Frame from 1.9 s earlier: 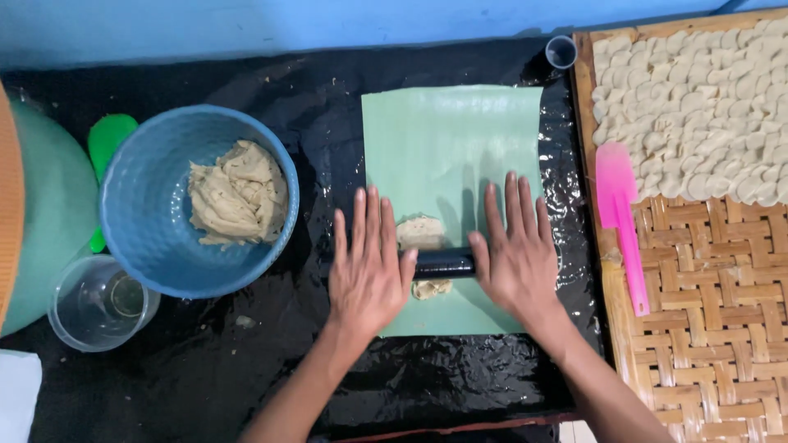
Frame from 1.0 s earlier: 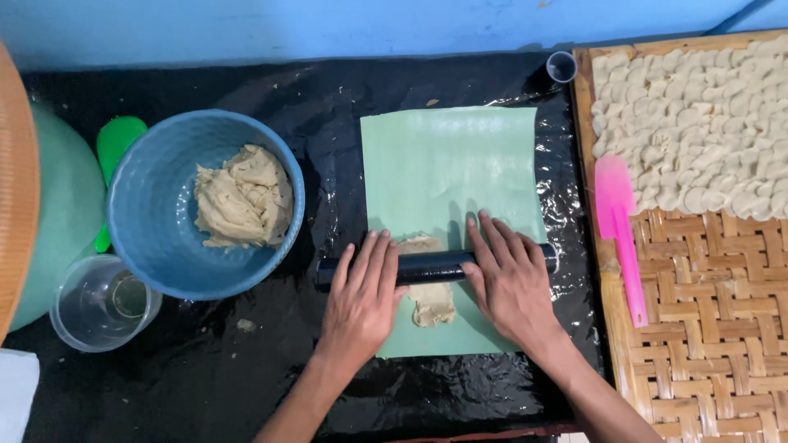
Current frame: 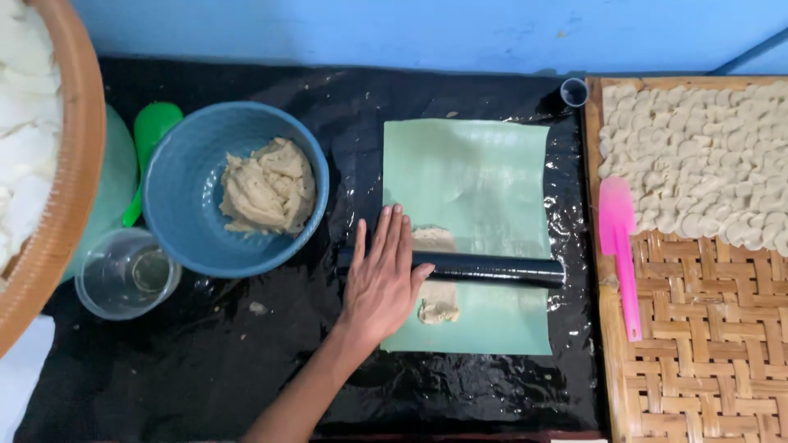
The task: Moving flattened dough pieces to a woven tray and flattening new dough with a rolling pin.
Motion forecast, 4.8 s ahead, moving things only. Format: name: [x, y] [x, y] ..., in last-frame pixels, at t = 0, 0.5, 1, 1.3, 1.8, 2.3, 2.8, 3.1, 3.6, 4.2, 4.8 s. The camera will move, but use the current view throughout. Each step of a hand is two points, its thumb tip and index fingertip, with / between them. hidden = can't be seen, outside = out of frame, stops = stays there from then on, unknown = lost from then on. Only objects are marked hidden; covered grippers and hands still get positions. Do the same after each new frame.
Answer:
black rolling pin: [452, 267] [447, 262] [443, 267] [445, 287] [446, 249] [444, 290] [444, 246] [446, 225] [440, 269] [439, 223] [443, 241]
light green plastic sheet: [464, 236] [464, 236] [464, 236] [464, 236] [464, 236] [464, 236] [464, 236] [464, 236] [464, 236] [452, 241] [455, 267]
flattened dough strip: [436, 281] [436, 281] [436, 281] [436, 281] [436, 281] [436, 281] [436, 281] [436, 281] [436, 281] [420, 265] [423, 295]
left hand: [429, 266]/[403, 217] [427, 257]/[397, 213] [424, 277]/[401, 231] [409, 310]/[407, 273] [429, 228]/[401, 177] [402, 306]/[407, 269] [421, 247]/[399, 201] [425, 183]/[399, 137] [402, 290]/[402, 254] [413, 197]/[397, 157] [404, 268]/[403, 227]

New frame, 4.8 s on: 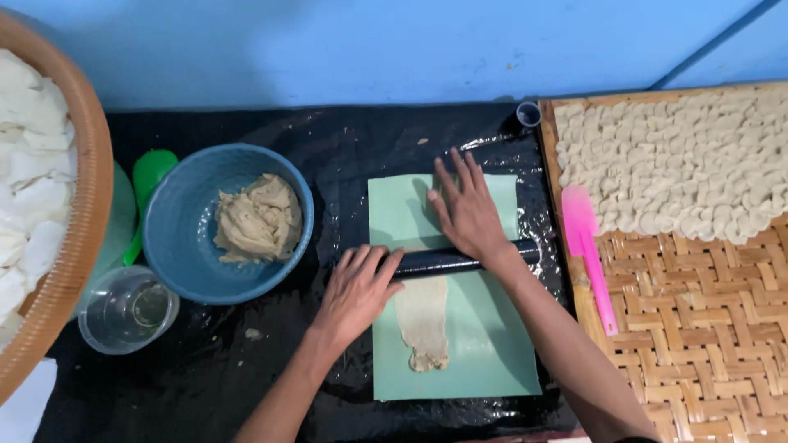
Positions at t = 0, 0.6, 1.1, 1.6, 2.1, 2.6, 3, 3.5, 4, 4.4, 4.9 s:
black rolling pin: [437, 261] [436, 256] [443, 236] [438, 225] [443, 273] [440, 263] [444, 276] [442, 223] [440, 261] [441, 225] [440, 203]
flattened dough strip: [422, 311] [426, 304] [425, 290] stops
left hand: [403, 288]/[399, 251] [403, 283]/[399, 245] [412, 217]/[394, 182] [403, 246]/[400, 211] [421, 285]/[399, 241] [423, 264]/[395, 217] [403, 295]/[399, 256] [420, 185]/[387, 147] [397, 280]/[394, 247] [414, 202]/[392, 167] [416, 196]/[402, 181]
right hand: [431, 196]/[439, 162] [456, 261]/[460, 229] [458, 206]/[459, 173] [470, 184]/[470, 170] [460, 270]/[468, 229] [456, 253]/[465, 211] [458, 282]/[469, 240] [455, 178]/[465, 140] [447, 262]/[466, 220] [442, 200]/[446, 164] [430, 161]/[441, 168]

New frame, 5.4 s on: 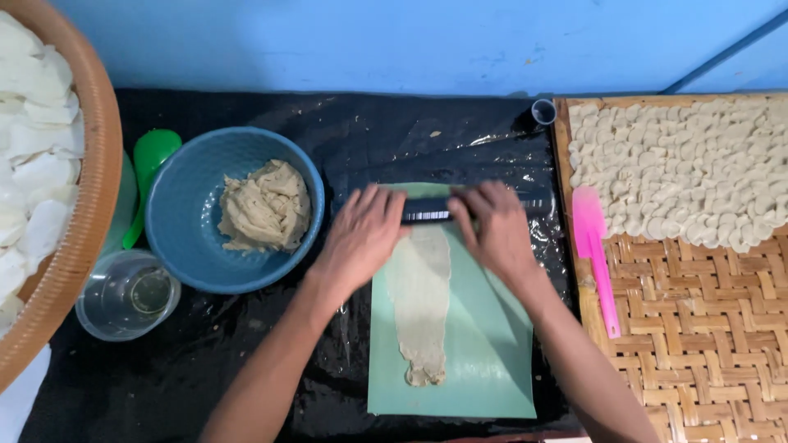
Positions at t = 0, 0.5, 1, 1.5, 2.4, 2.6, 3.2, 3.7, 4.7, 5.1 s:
black rolling pin: [437, 209] [441, 239] [441, 246] [443, 209] [446, 204] [447, 234] [425, 233] [426, 293] [433, 295] [434, 271]
light green plastic sheet: [452, 295] [454, 292] [454, 292] [454, 292] [454, 292] [459, 293] [457, 213] stops
flattened dough strip: [421, 298] [424, 291] [424, 291] [424, 291] [424, 291] [428, 282] [425, 204] stops
left hand: [407, 235]/[401, 199] [423, 241]/[397, 195] [406, 267]/[399, 239] [414, 190]/[395, 154] [425, 228]/[415, 196] [425, 259]/[416, 229] [392, 263]/[382, 228] [403, 312]/[402, 277] [394, 314]/[401, 276] [417, 276]/[397, 231]
right hand: [452, 205]/[457, 193] [451, 237]/[462, 197] [449, 260]/[459, 217] [445, 195]/[453, 158] [487, 173]/[483, 162] [478, 180]/[480, 171] [467, 118]/[470, 94] [463, 297]/[466, 261] [465, 311]/[485, 269] [472, 264]/[483, 227]

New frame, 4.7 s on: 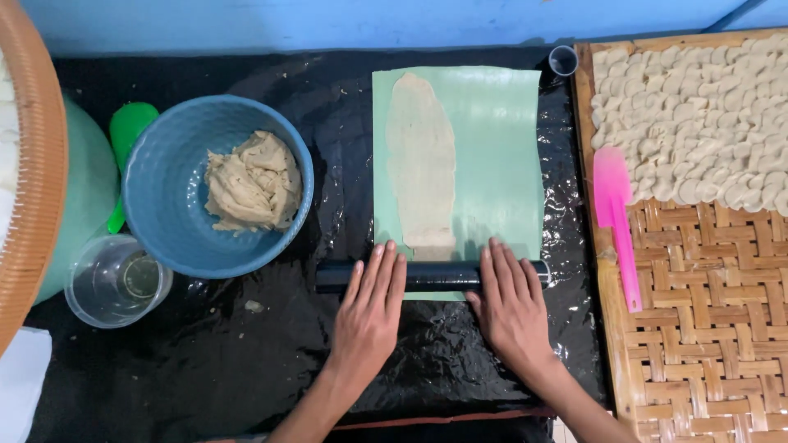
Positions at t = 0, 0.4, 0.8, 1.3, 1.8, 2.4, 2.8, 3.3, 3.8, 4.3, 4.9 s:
black rolling pin: [433, 276] [434, 251] [445, 220] [433, 275] [435, 264] [438, 200] [438, 255] [440, 276] [444, 291] [448, 273] [442, 289]
left hand: [392, 296]/[398, 256] [415, 256]/[393, 208] [416, 187]/[392, 141] [385, 294]/[389, 261] [401, 283]/[398, 251] [409, 149]/[378, 109] [413, 268]/[388, 222] [386, 292]/[397, 264] [410, 311]/[404, 272] [421, 263]/[396, 212] [412, 309]/[407, 272]
right hand: [468, 291]/[490, 247] [476, 243]/[489, 201] [476, 176]/[495, 137] [479, 295]/[488, 258] [474, 270]/[486, 231] [484, 137]/[502, 108] [484, 260]/[511, 216] [495, 296]/[507, 263] [489, 296]/[499, 253] [487, 256]/[504, 211] [479, 305]/[491, 258]

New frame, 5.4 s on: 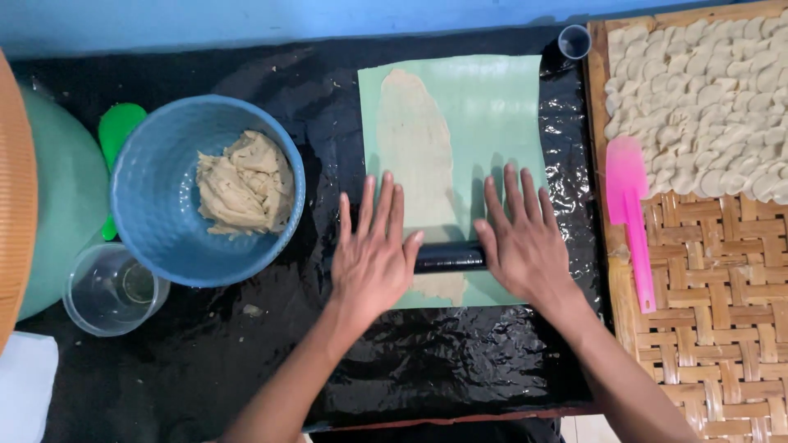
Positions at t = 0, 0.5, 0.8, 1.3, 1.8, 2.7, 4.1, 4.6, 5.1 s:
black rolling pin: [448, 257] [440, 280] [444, 245] [444, 233] [445, 284] [443, 261] [448, 282] [453, 307] [453, 340]
left hand: [418, 232]/[393, 185] [425, 289]/[390, 234] [418, 242]/[393, 195] [410, 203]/[382, 158] [417, 319]/[395, 273] [419, 265]/[391, 221] [417, 248]/[388, 199] [414, 301]/[389, 255] [407, 367]/[395, 324]
right hand: [481, 223]/[493, 177] [475, 266]/[496, 216] [479, 207]/[494, 173] [480, 175]/[497, 138] [490, 300]/[515, 257] [481, 253]/[508, 206] [494, 233]/[515, 193] [495, 292]/[525, 246] [499, 361]/[522, 319]

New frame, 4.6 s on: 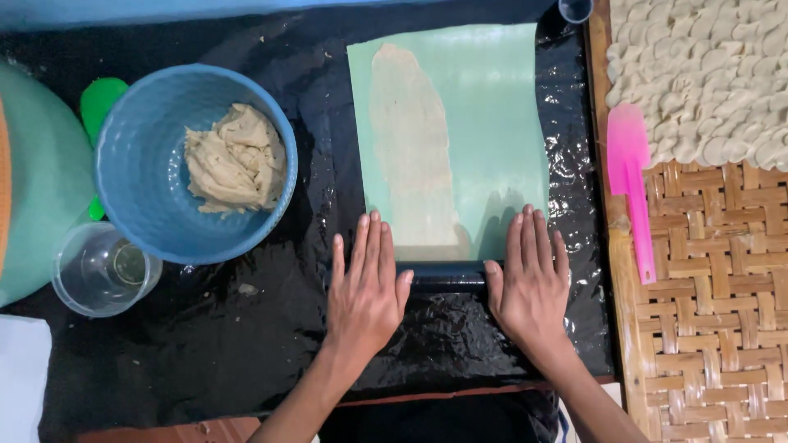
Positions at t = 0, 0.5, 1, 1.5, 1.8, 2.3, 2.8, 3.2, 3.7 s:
black rolling pin: [448, 277] [448, 309] [449, 334] [459, 330] stops
small dough scrap: hidden hidden [442, 318] [436, 323] [463, 315] [492, 246] [473, 251] stops
left hand: [409, 271]/[382, 224] [402, 336]/[389, 295] [408, 351]/[385, 314] [416, 340]/[402, 318] stops
right hand: [490, 261]/[521, 214] [494, 329]/[517, 288] [483, 336]/[486, 306] [431, 330]/[432, 315] [458, 310]/[458, 299] [514, 267]/[512, 257] [488, 244]/[486, 230] [483, 266]/[491, 258] [490, 275]/[492, 267]

